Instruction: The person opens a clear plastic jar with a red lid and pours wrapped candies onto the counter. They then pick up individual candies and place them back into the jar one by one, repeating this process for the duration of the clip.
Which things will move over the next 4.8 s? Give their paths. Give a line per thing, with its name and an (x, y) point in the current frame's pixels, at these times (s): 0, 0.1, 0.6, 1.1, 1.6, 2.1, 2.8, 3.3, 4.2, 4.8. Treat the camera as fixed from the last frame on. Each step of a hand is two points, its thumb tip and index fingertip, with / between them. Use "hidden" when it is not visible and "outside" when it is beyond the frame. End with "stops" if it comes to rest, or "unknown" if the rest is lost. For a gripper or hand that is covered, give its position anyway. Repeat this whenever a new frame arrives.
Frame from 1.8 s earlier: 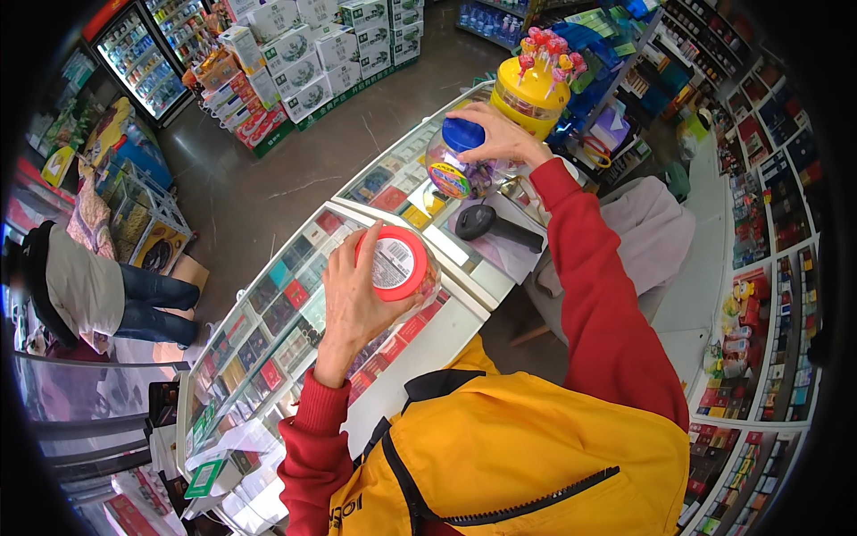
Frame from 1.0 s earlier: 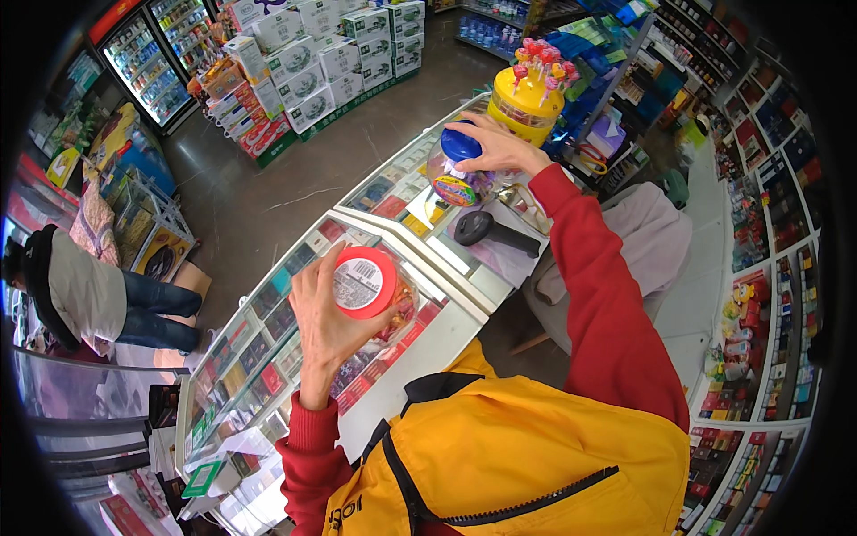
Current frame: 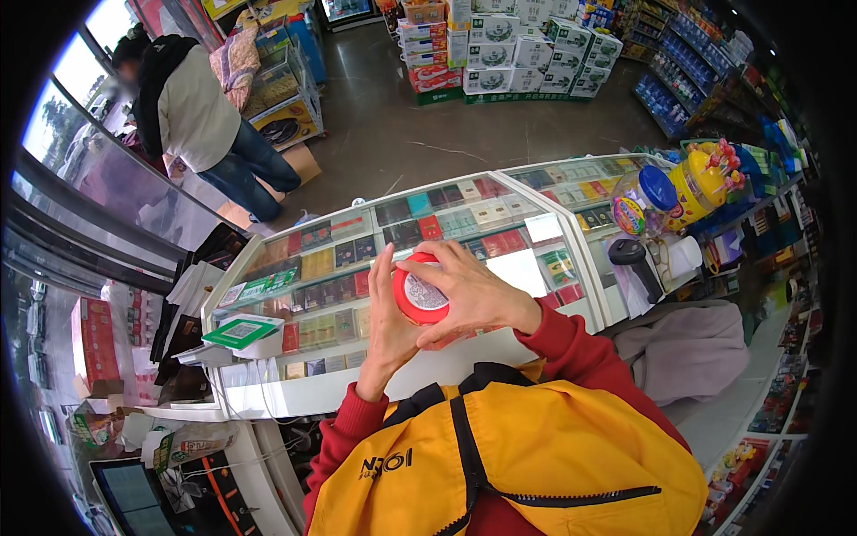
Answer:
clear plastic candy jar: (427, 297) (431, 297) (446, 293) (433, 305) (434, 309) (438, 307) (430, 306) (424, 304) (436, 310) (430, 341)
red jar lid: (424, 288) (432, 277) (471, 256) (448, 269) (446, 270) (453, 274) (441, 274) (443, 275) (445, 269) (470, 324)
heap of wrapped candies: hidden hidden (447, 303) (435, 318) (435, 317) (437, 317) (432, 318) (428, 315) (436, 321) (427, 345)
left hand: (454, 321)/(385, 246) (457, 326)/(390, 250) (459, 332)/(410, 246) (451, 344)/(415, 259) (434, 337)/(412, 257) (442, 344)/(418, 264) (433, 343)/(412, 264) (416, 334)/(412, 253) (437, 344)/(415, 267) (429, 379)/(433, 300)
right hand: (421, 347)/(403, 265) (426, 323)/(419, 251) (455, 276)/(461, 231) (431, 288)/(434, 244) (433, 292)/(425, 249) (443, 299)/(435, 249) (430, 292)/(427, 249) (435, 297)/(422, 251) (431, 282)/(437, 247) (462, 315)/(454, 295)

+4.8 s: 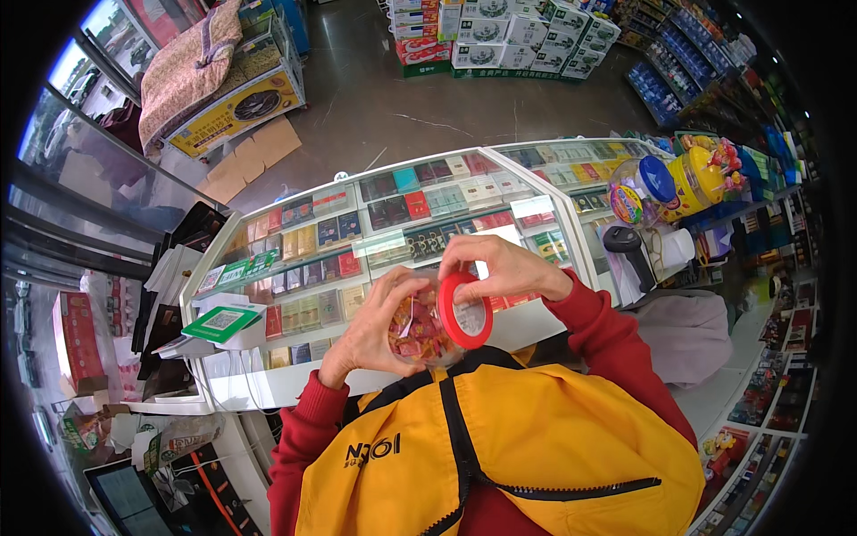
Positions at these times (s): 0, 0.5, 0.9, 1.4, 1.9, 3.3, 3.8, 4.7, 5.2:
clear plastic candy jar: (423, 328) (437, 342) (444, 340) (447, 342) (450, 342) (436, 338) (425, 340) (425, 334) (410, 318)
red jar lid: (466, 311) (477, 337) (484, 339) (487, 339) (495, 347) (471, 351) (489, 352) (559, 250) (558, 243)
heap of wrapped candies: (420, 332) (439, 350) (444, 347) (445, 349) (449, 349) hidden hidden (425, 334) (405, 317)
left hand: (422, 367)/(426, 285) (435, 381)/(454, 301) (434, 379)/(463, 305) (430, 374)/(473, 311) (436, 370)/(476, 317) (448, 350)/(455, 304) (439, 348)/(432, 299) (405, 371)/(398, 333) (404, 369)/(385, 359)
right hand: (458, 302)/(449, 280) (483, 328)/(471, 309) (491, 328)/(480, 316) (494, 334)/(492, 318) (495, 341)/(496, 326) (469, 336)/(487, 318) (489, 341)/(494, 331) (551, 272)/(558, 267) (538, 269)/(544, 261)

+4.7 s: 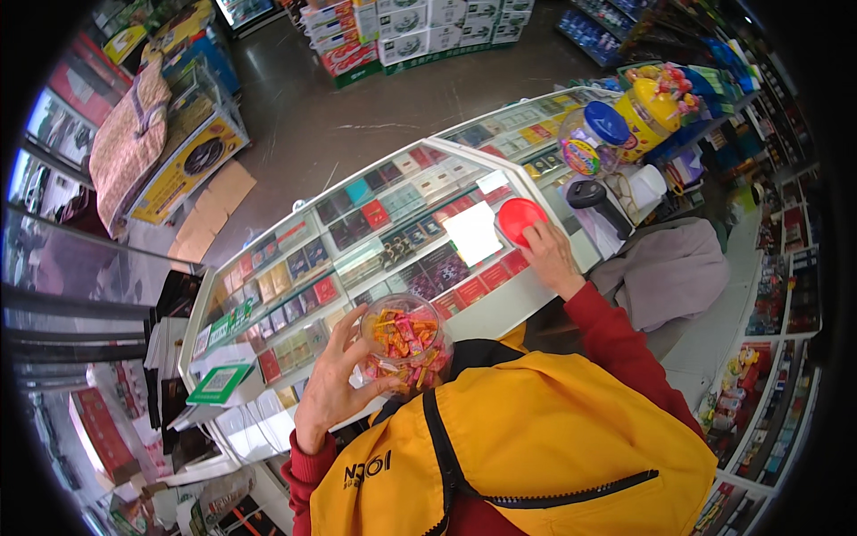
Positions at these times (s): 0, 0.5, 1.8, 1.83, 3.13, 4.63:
clear plastic candy jar: (406, 344) (386, 334) (440, 295) (439, 295) (490, 267) (534, 254)
heap of wrapped candies: (406, 344) (385, 334) (450, 291) (449, 295) (461, 279) (467, 280)
left hand: (397, 385)/(379, 351) (394, 384)/(372, 380) (369, 300)/(382, 277) (370, 297)/(385, 275) (420, 255)/(414, 230) (461, 241)/(466, 228)
right hand: (522, 245)/(528, 239) (506, 247)/(510, 238) (464, 283)/(457, 245) (464, 286)/(457, 244) (513, 267)/(515, 213) (549, 256)/(560, 208)

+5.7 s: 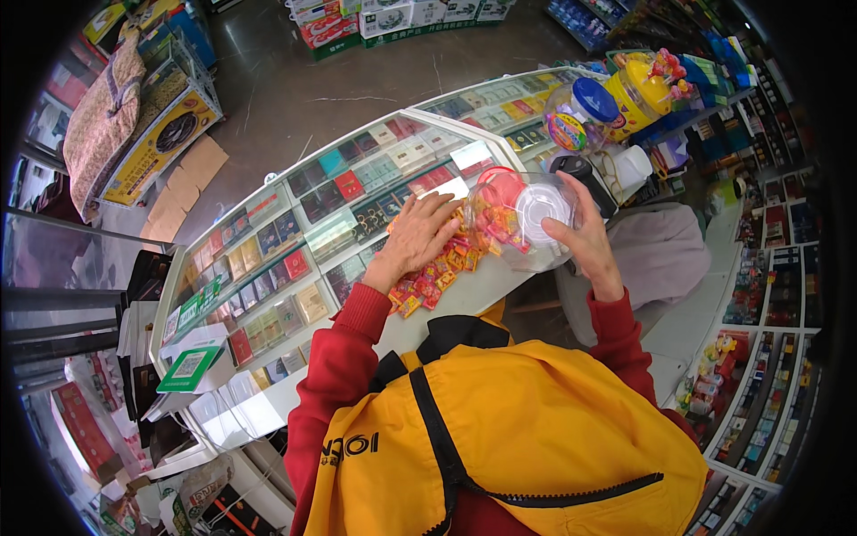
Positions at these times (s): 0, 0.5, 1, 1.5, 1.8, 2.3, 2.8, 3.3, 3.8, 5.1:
clear plastic candy jar: (524, 220) (521, 216) (532, 217) (549, 188) (531, 176) (412, 257) (208, 387) (248, 343) (256, 347) (256, 347)
left hand: (456, 224)/(458, 202) (456, 225)/(457, 201) (455, 222)/(455, 199) (443, 211)/(444, 194) (434, 205)/(434, 190) (339, 295)/(368, 220) (269, 396)/(258, 306) (228, 346)/(245, 326) (241, 373)/(210, 361) (394, 327)/(383, 310)
right hand: (541, 226)/(556, 175) (538, 221)/(554, 166) (542, 221)/(560, 166) (609, 184)/(577, 158) (609, 180)/(547, 151) (486, 190)/(419, 167) (354, 265)/(322, 232) (302, 297)/(300, 278) (379, 290)/(368, 273) (412, 315)/(410, 311)

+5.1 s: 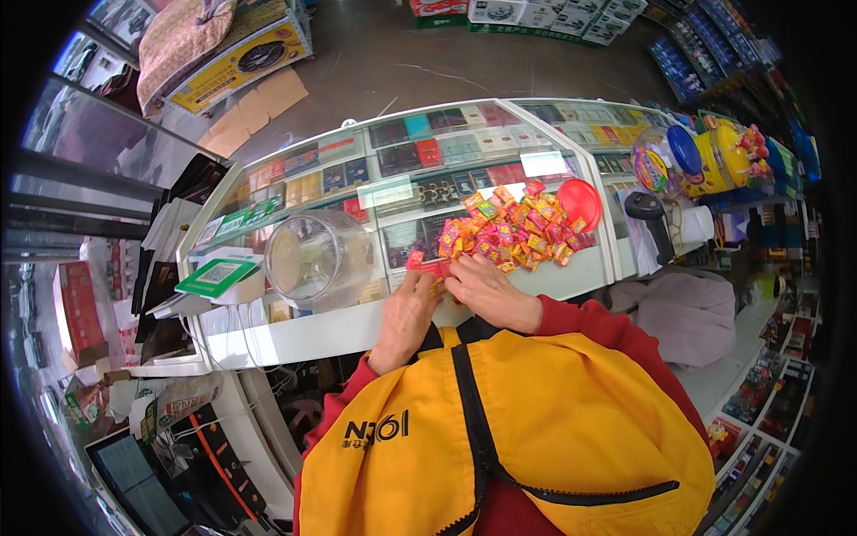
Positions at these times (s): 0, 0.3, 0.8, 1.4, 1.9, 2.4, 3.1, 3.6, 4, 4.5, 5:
orange wrapped candies: hidden (443, 263) (410, 279) (373, 296) stops
orange wrapped candy: hidden (433, 290) (433, 290) (440, 284) (401, 288) (352, 292) (395, 292) stops
orange wrapped candy: hidden hidden hidden hidden hidden (506, 268) (506, 268) (504, 271) (513, 270) (378, 295) hidden
left hand: (437, 299)/(433, 279) (342, 302)/(317, 288) (340, 301)/(321, 303) (353, 313)/(333, 316) (357, 311)/(338, 314) (383, 340)/(360, 339) (380, 336)/(359, 333) (383, 338)/(360, 336) (391, 341)/(365, 343) (390, 348)/(367, 348) (386, 341)/(364, 338)
right hand: (458, 293)/(458, 289) (434, 287)/(441, 267) (353, 265)/(354, 244) (449, 287)/(442, 278) (468, 247)/(458, 243) (360, 304)/(364, 283) (515, 268)/(525, 256) (505, 277)/(506, 267) (511, 279)/(511, 263) (379, 312)/(390, 296) (491, 266)/(508, 271)

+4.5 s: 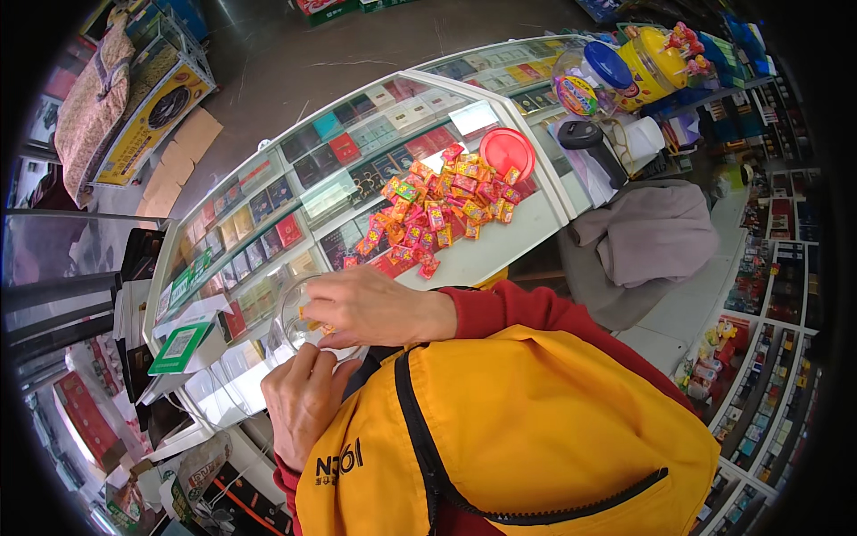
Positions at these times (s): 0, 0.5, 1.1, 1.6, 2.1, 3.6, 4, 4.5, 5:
right hand: (329, 333)/(334, 315) (435, 245)/(453, 244) (466, 230)/(486, 235) (462, 244)/(472, 233) (449, 266)/(439, 247) (467, 240)/(467, 226) (486, 224)/(486, 210) (452, 241)/(454, 227) (429, 222)/(440, 207)

